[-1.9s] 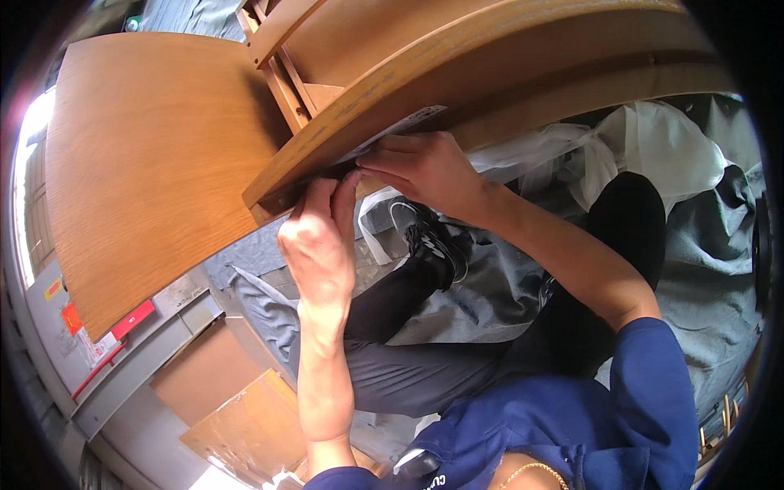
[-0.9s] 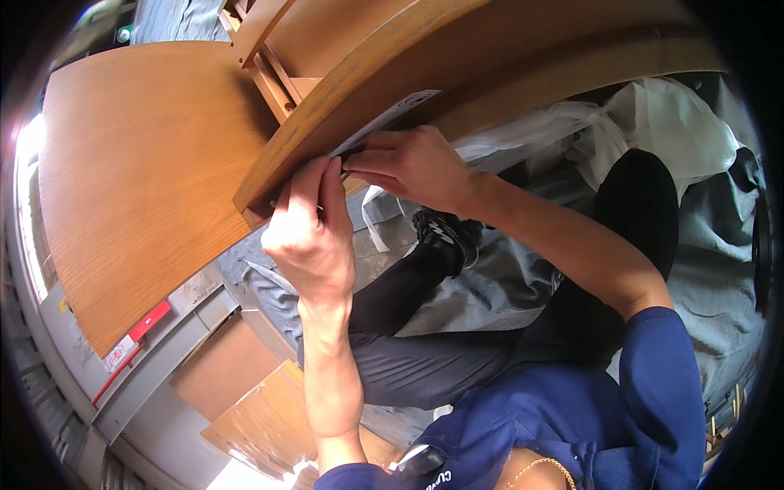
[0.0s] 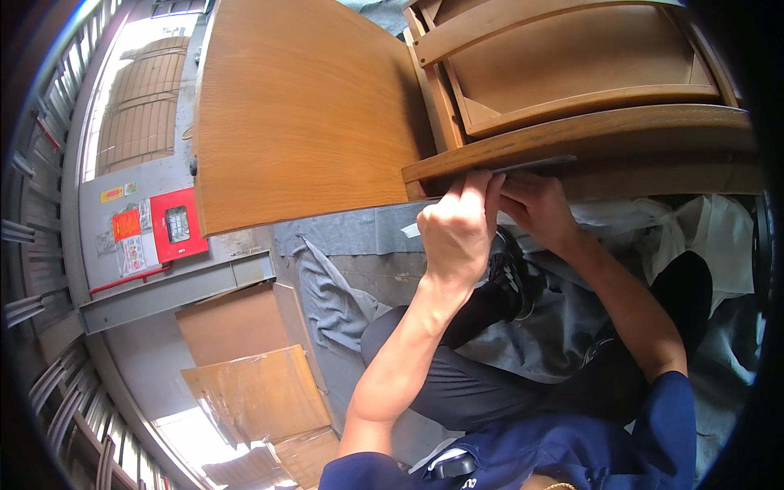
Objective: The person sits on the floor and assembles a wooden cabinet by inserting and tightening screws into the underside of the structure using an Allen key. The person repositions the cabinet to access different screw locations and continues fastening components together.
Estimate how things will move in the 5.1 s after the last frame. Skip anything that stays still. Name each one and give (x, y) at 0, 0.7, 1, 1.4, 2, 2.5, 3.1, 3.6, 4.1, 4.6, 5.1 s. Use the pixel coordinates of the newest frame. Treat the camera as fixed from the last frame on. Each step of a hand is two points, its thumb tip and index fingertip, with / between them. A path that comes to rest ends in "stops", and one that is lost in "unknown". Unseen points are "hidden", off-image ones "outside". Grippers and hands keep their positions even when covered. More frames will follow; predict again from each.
metal Allen key: (490, 193) (494, 196) (496, 197) (490, 196) (482, 195) (476, 184) (464, 192) (469, 180) (465, 189) (473, 198) (462, 196)
left hand: (496, 180)/(486, 179) (488, 189)/(481, 183) (497, 211)/(489, 202) (491, 185)/(480, 182) (495, 207)/(480, 175) (484, 194)/(494, 209) (498, 187)/(481, 178) (489, 182)/(482, 182) (492, 189)/(485, 181) (492, 187)/(484, 182) (483, 183)/(479, 187)
right hand: (493, 200)/(489, 185) (498, 200)/(493, 188) (504, 195)/(496, 182) (493, 203)/(488, 190) (497, 210)/(486, 188) (496, 188)/(502, 180) (568, 178)/(569, 166) (605, 163)/(603, 151) (605, 164)/(603, 155) stops

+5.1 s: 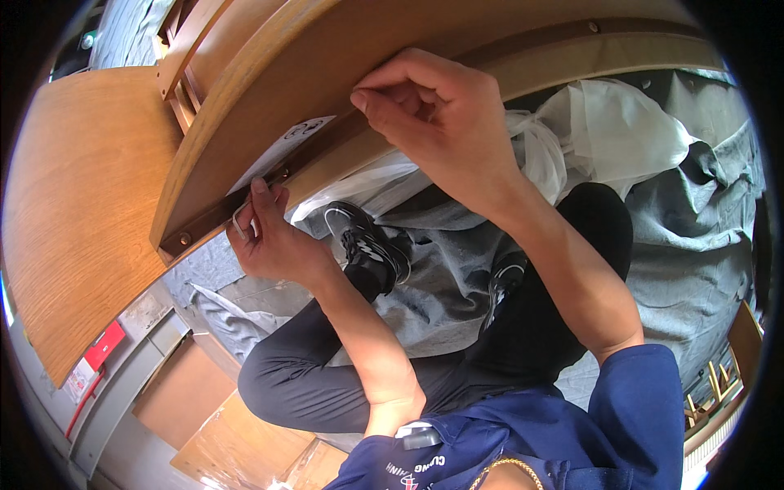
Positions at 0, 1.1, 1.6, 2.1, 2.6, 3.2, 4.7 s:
metal Allen key: (240, 212) (243, 212) (237, 216) (240, 219) (252, 220) (267, 216) (260, 297)
left hand: (256, 186)/(257, 191) (260, 183)/(262, 185) (263, 184)/(264, 194) (256, 189)/(259, 198) (285, 174)/(279, 175) (272, 189)/(274, 186) (367, 285)/(356, 265)
right hand: (362, 102)/(365, 97) (362, 103)/(367, 97) (362, 105)/(368, 98) (341, 122)/(343, 113) (330, 126)/(332, 115) (318, 167)/(318, 160) unknown

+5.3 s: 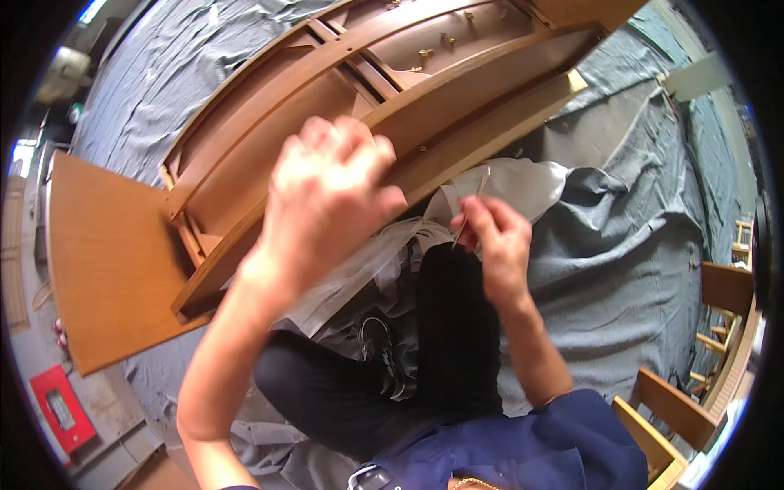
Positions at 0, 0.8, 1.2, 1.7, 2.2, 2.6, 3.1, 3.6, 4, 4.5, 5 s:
metal Allen key: (472, 208) (450, 163) (445, 164) hidden hidden hidden (468, 142) (449, 139) (434, 137) (415, 135) hidden
left hand: (388, 197)/(383, 172) (433, 123)/(443, 86) (432, 119)/(440, 86) (432, 120)/(440, 86) (434, 122)/(441, 88) (431, 119)/(437, 86) (459, 104)/(437, 90) (442, 102)/(445, 75) (406, 163)/(426, 132) (428, 131)/(423, 121) (430, 128)/(403, 136)
right hand: (464, 206)/(452, 207) (449, 161)/(450, 160) (442, 166)/(439, 159) (447, 170)/(439, 159) (465, 143)/(447, 125) (453, 141)/(439, 125) (465, 138)/(467, 135) (437, 143)/(447, 141) (428, 146)/(430, 140) (413, 143)/(420, 136) (409, 145)/(414, 139)

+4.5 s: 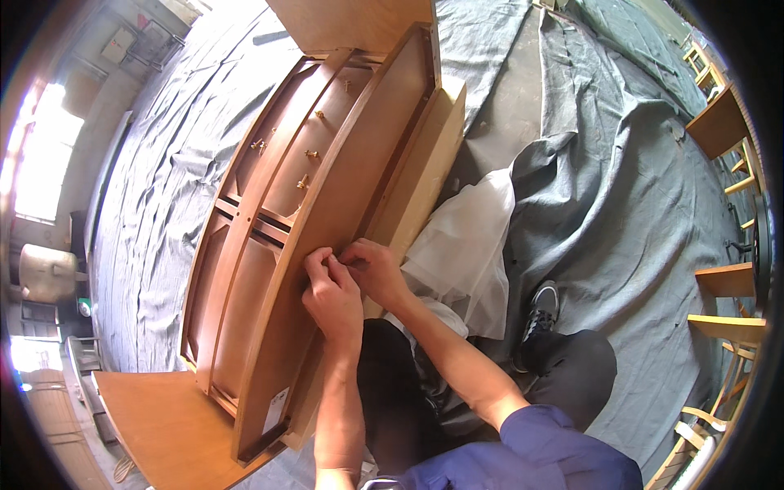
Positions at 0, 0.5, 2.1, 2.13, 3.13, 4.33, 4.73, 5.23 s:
metal Allen key: (333, 262) hidden hidden hidden (331, 253) (360, 259) (355, 248) (355, 249)
left hand: (336, 256)/(329, 250) (337, 253)/(325, 269) (325, 269)/(339, 254) (326, 269)/(341, 254) (348, 259)/(337, 245) (363, 264)/(357, 256) (361, 261)/(351, 250) (363, 260)/(360, 253)
right hand: (338, 266)/(340, 257) (336, 270)/(337, 263) (332, 272)/(331, 256) (333, 271)/(333, 256) (337, 266)/(337, 257) (356, 256)/(351, 246) (350, 260)/(348, 246) (354, 266)/(350, 251)

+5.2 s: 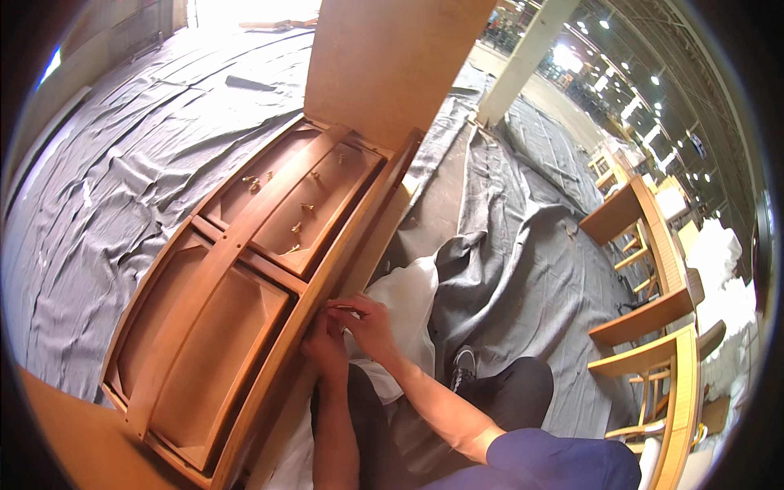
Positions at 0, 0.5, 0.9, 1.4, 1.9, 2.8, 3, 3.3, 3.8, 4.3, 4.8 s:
right hand: (332, 313)/(329, 299) (329, 312)/(331, 307) (334, 305)/(334, 299) (337, 301)/(338, 293) (346, 295)/(334, 287) (343, 301)/(335, 281) (346, 299)/(333, 281) (346, 300)/(332, 283) (339, 311)/(333, 299) (343, 306)/(334, 291) (338, 306)/(335, 291)

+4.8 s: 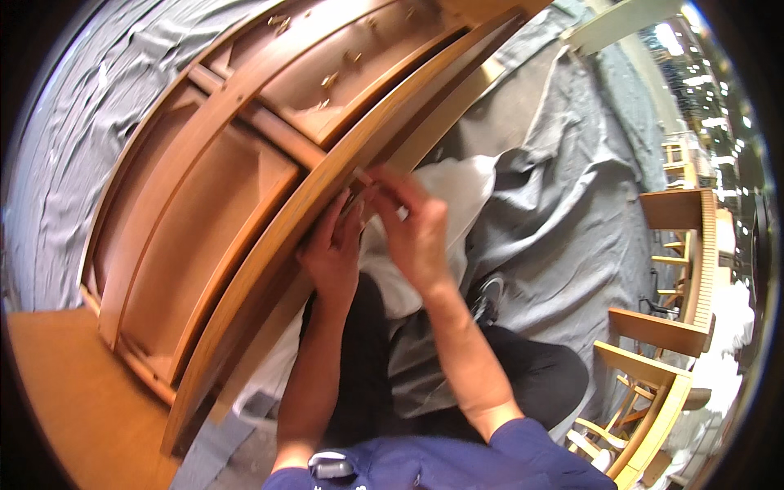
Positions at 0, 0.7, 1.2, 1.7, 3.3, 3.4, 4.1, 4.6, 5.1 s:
metal Allen key: (360, 186) (357, 203) (486, 193) hidden hidden hidden hidden hidden hidden
white foam wrapping sheet: (447, 208) (447, 208) (447, 208) (447, 208) (447, 208) (447, 208) (351, 307) (363, 289) (347, 292)
left hand: (354, 213)/(348, 197) (340, 221)/(335, 208) (341, 200)/(337, 192) (342, 205)/(337, 191) (329, 197)/(357, 194) (317, 201)/(339, 198) (311, 207)/(333, 205) (333, 199)/(368, 193) (328, 213)/(364, 195)
right hand: (374, 194)/(374, 172) (385, 190)/(373, 192) (498, 184)/(499, 185) (489, 176)/(487, 173) (493, 183)/(491, 174) (467, 197)/(478, 196) (310, 323)/(306, 316) (302, 314)/(303, 315) (356, 254)/(349, 251)

